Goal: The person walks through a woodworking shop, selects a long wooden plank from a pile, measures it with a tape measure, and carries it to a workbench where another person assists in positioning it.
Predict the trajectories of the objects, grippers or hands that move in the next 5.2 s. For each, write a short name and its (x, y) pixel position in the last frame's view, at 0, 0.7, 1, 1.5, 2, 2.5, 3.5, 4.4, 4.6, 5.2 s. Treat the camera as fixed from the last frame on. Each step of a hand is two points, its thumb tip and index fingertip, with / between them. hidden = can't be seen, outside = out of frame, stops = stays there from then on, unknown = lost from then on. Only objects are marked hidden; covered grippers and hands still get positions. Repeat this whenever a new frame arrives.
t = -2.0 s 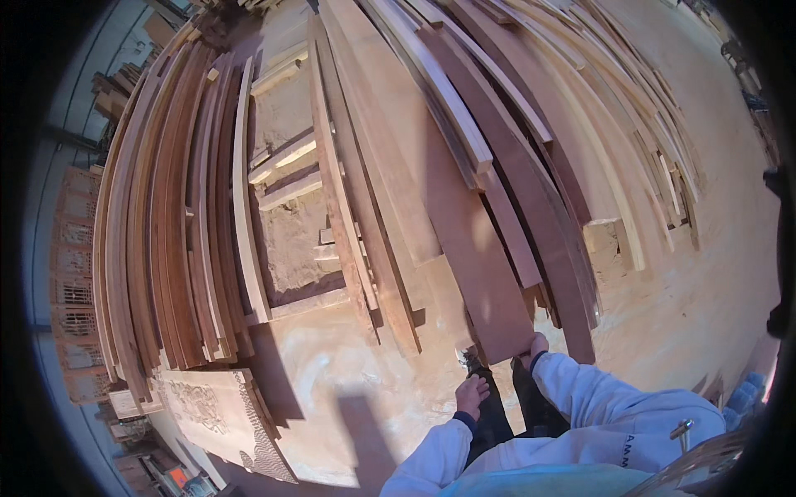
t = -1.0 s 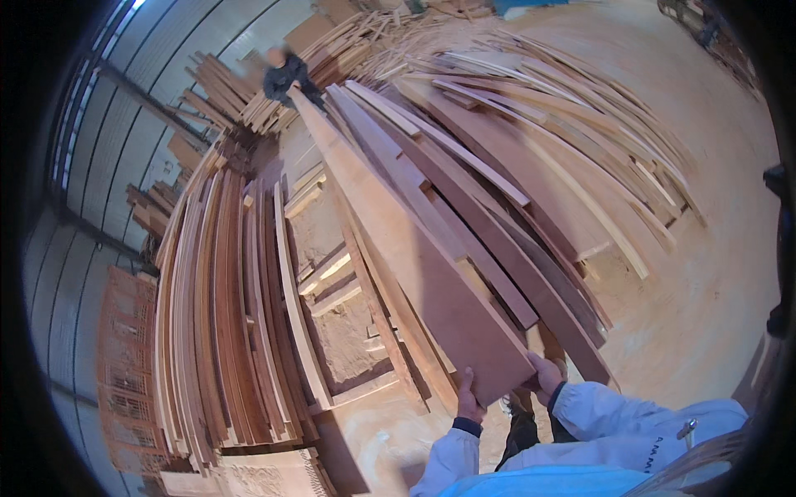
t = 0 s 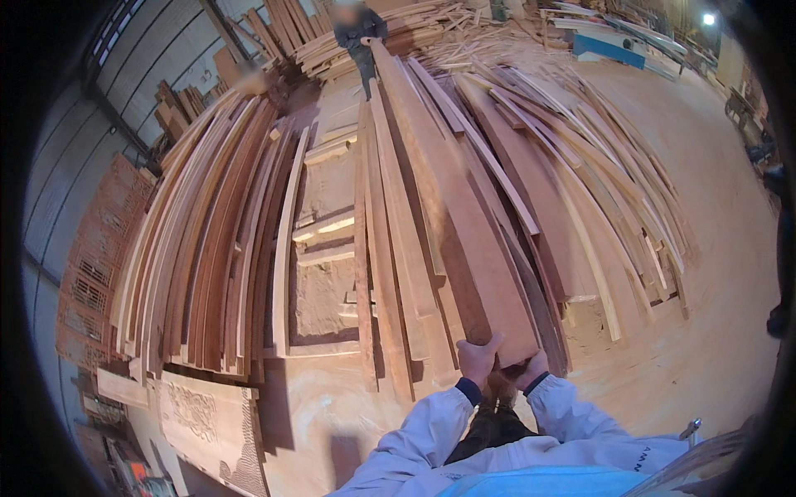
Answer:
long wide wooden plank: (458, 211) (455, 196) (468, 209) (503, 188) (581, 179) (623, 164) (690, 137) (707, 112) (704, 107) (685, 88)
left hand: (500, 336)/(475, 343) (497, 326)/(488, 326) (480, 309)/(485, 312) (522, 286)/(521, 290) (596, 254)/(590, 254) (636, 228)/(631, 229) (702, 178)/(695, 183) (724, 148)/(721, 152) (724, 144)/(721, 149) (723, 135)/(722, 140)
right hand: (530, 343)/(512, 336) (526, 326)/(516, 325) (514, 308)/(516, 314) (547, 286)/(550, 291) (621, 258)/(610, 263) (645, 235)/(632, 240) (705, 184)/(696, 190) (726, 152)/(720, 155) (724, 146)/(720, 151) (725, 133)/(720, 137)

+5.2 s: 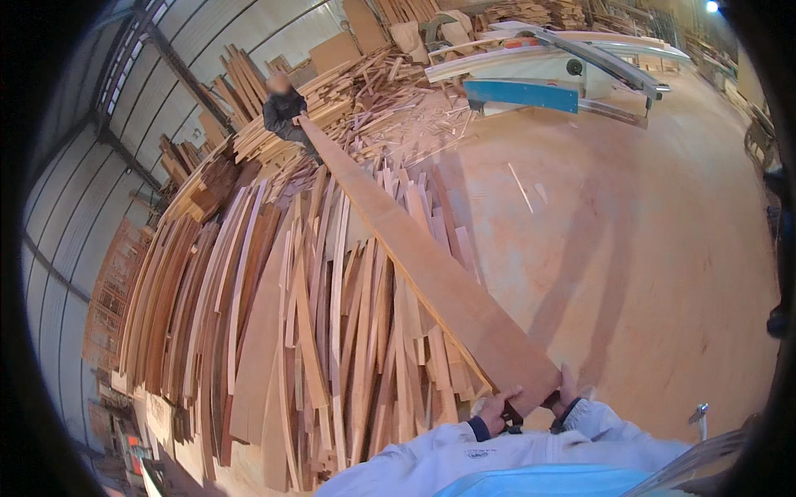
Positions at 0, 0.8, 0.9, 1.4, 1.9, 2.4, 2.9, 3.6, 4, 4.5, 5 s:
long wide wooden plank: (420, 258) (535, 231) (553, 229) (626, 241) (650, 262) (710, 265) (728, 283) (770, 303) hidden hidden hidden
left hand: (518, 387)/(520, 388) (644, 349)/(636, 348) (649, 349)/(643, 349) (690, 350)/(685, 352) (705, 376)/(699, 378) (735, 366)/(729, 369) (745, 392)/(739, 394) unknown
right hand: (566, 364)/(540, 370) (653, 336)/(642, 343) (657, 332)/(646, 342) (696, 332)/(685, 342) (705, 361)/(697, 367) (736, 353)/(728, 365) (755, 376)/(746, 384) unknown

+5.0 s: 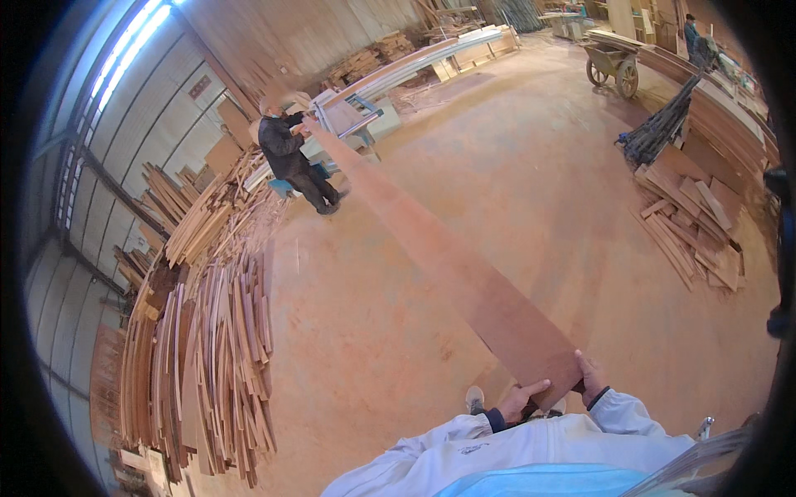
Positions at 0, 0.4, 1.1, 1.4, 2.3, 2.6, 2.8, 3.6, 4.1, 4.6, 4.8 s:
long wide wooden plank: (435, 248) (453, 245) (443, 255) (433, 256) (409, 224) (424, 251) (436, 268) (464, 307) (461, 306) (346, 162) (346, 162)
left hand: (547, 381)/(548, 378) (556, 382)/(554, 382) (530, 401)/(530, 398) (521, 410)/(518, 408) (493, 371)/(496, 375) (489, 367)/(491, 366) (496, 375)/(487, 372) (497, 388)/(492, 388) (488, 390)/(486, 391) (489, 399)/(481, 400) (464, 391)/(459, 393)
right hand: (578, 353)/(569, 360) (582, 357)/(570, 362) (559, 381)/(546, 387) (559, 372)/(534, 385) (511, 333)/(496, 340) (503, 344)/(491, 348) (516, 357)/(508, 365) (509, 352)/(506, 354) (501, 349)/(499, 352) (556, 317)/(557, 322) (590, 315)/(589, 320)

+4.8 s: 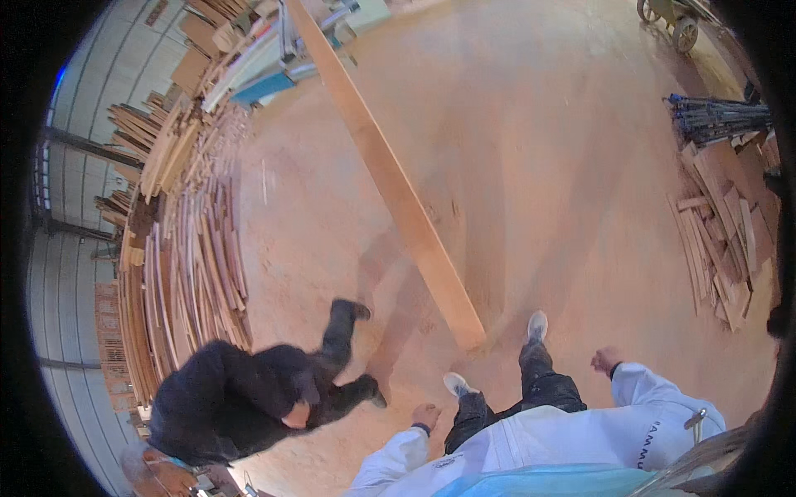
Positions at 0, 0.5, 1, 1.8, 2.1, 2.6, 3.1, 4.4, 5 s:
left hand: (440, 409)/(435, 407) (466, 341)/(466, 344) (461, 289)/(456, 292) (420, 113)/(420, 117) (410, 97)/(410, 101) (402, 1)/(403, 4) outside outside outside
right hand: (595, 347)/(593, 352) (613, 292)/(611, 295) (588, 193)/(586, 198) (547, 109)/(549, 116) (500, 34)/(501, 40) (508, 49)/(508, 51) outside outside outside

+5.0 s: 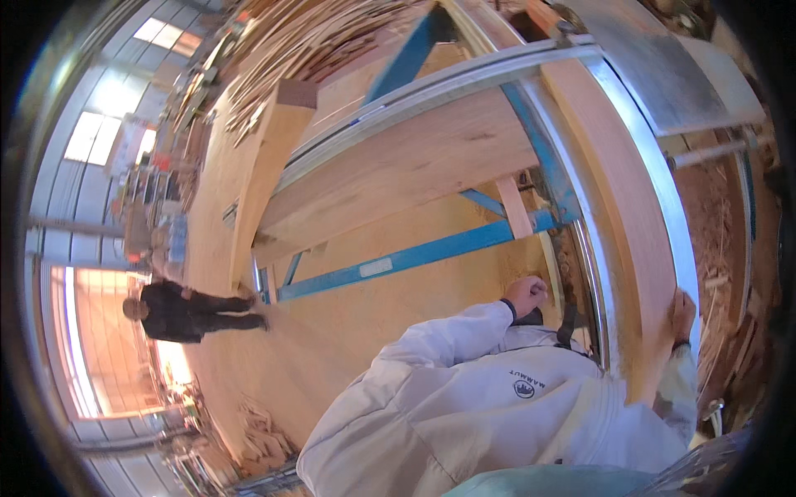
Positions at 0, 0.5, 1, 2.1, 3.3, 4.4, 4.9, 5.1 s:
left hand: (543, 297)/(543, 291) (527, 307)/(524, 302) (498, 341)/(494, 337) (501, 331)/(497, 328) (502, 329)/(499, 327) (507, 332)/(504, 325) (532, 309)/(529, 303) (590, 284)/(592, 275)
right hand: (681, 290)/(676, 302) (683, 282)/(678, 294) (681, 271)/(683, 276) (673, 288)/(675, 280) (681, 296)/(681, 297) (684, 309)/(685, 314) (642, 363)/(654, 352) (634, 369)/(648, 359)

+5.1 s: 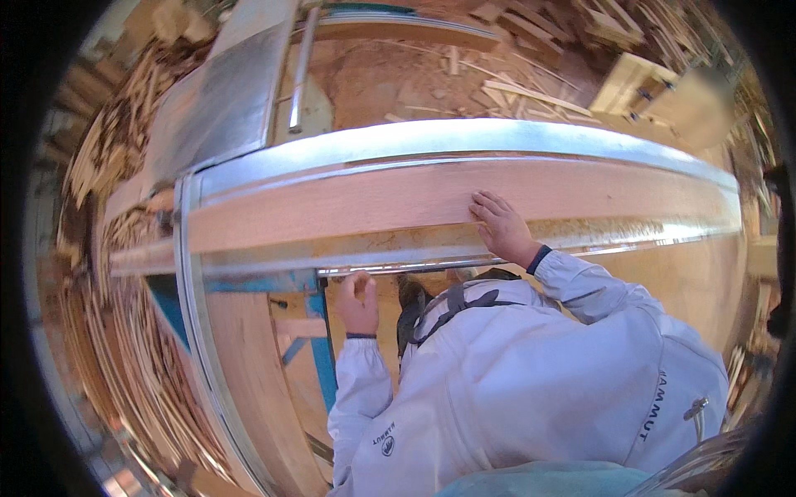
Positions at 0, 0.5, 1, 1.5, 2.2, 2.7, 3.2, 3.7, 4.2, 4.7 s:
thick wooden beam with a crack: (454, 199) (454, 199) (511, 169) (462, 149) (457, 163) (454, 168) (437, 174) (436, 202) (437, 175) (437, 173)
left hand: (371, 283)/(365, 277) (377, 205)/(375, 182) (387, 208)/(387, 183) (385, 213)/(386, 186) (385, 214)/(381, 195) (385, 215)/(383, 195) (388, 217)/(387, 194) (390, 193)/(387, 172) (395, 178)/(397, 174) (393, 175)/(396, 171)
right hand: (484, 227)/(476, 208) (511, 269)/(514, 262) (518, 242)/(521, 235) (499, 176)/(502, 163) (500, 181)/(501, 167) (501, 180)/(502, 166) (503, 177)/(504, 164) stops

